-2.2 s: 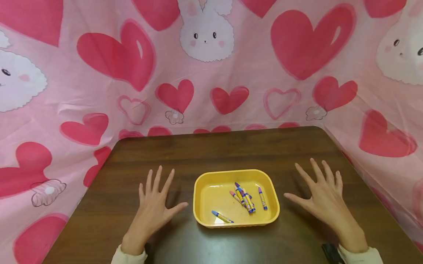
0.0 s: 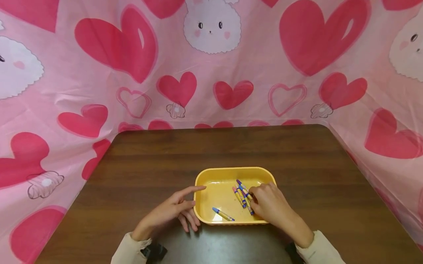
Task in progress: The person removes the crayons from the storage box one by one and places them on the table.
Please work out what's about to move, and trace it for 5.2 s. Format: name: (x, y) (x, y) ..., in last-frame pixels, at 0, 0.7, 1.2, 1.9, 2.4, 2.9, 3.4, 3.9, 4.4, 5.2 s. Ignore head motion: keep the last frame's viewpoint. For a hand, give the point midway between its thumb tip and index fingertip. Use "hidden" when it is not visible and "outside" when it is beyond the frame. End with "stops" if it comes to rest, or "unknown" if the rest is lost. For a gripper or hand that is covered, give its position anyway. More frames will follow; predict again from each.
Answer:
cream-tipped crayon: (251, 200) (251, 194) (251, 193) (263, 180) (282, 180) (281, 190) (280, 193) stops
right hand: (253, 203) (251, 198) (250, 195) (265, 185) (283, 180) (283, 191) (282, 195) (283, 195) (283, 192) (284, 184)

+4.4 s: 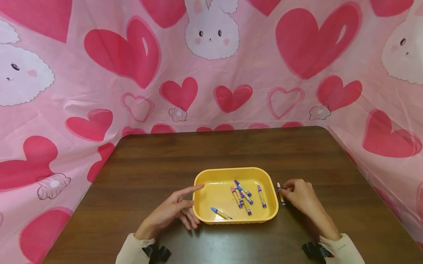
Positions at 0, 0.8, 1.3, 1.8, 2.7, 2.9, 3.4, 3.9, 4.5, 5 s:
lilac-tipped crayon: (262, 196) (262, 196) (262, 196) hidden hidden (255, 184) (258, 182) (266, 179) (282, 183) (287, 190)
right hand: (283, 192) (283, 183) (258, 185) (255, 197) (257, 192) (259, 189) (260, 185) (267, 180) (284, 181) (288, 189)

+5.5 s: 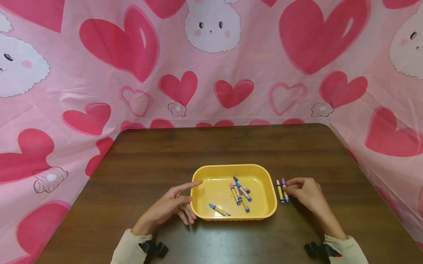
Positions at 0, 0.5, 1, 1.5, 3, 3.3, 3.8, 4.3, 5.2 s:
dark violet-tipped crayon: (242, 185) (242, 185) (242, 185) (242, 185) (242, 185) (239, 184) (244, 189) (247, 184) (258, 173)
right hand: (286, 189) (286, 190) (286, 192) (288, 186) (242, 185) (244, 188) (248, 195) (252, 190) (259, 176)

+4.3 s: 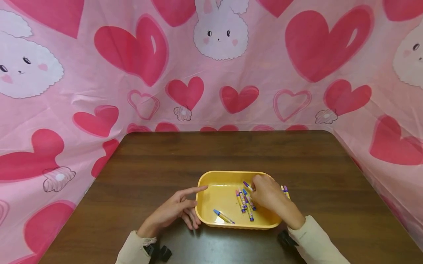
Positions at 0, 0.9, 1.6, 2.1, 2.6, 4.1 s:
dark violet-tipped crayon: (251, 188) (263, 177) (269, 175) (284, 178) (292, 188) (292, 197)
right hand: (256, 195) (264, 180) (271, 179) (287, 182) (295, 192) (296, 201)

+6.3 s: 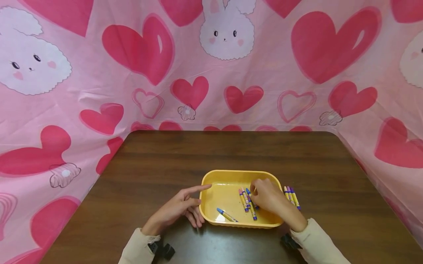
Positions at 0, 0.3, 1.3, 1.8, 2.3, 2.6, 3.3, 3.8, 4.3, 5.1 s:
blue-tipped crayon: (251, 197) (251, 197) (253, 197) (262, 187) (284, 181) (294, 180) (300, 192) (299, 197) stops
right hand: (252, 197) (253, 200) (256, 202) (264, 192) (287, 185) (297, 183) (303, 195) (302, 201) (303, 200) (283, 181)

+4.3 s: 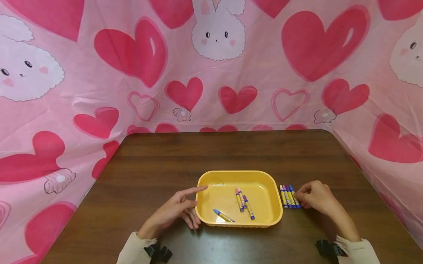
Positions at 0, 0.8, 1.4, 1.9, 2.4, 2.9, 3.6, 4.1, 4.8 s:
plum-tipped crayon: (249, 208) (249, 208) (249, 208) (249, 208) (249, 204) (256, 189) (291, 183) (301, 191) (298, 196)
right hand: (298, 198) (277, 180) (251, 197) (248, 208) (250, 206) (255, 191) (293, 181) (302, 190) (300, 196)

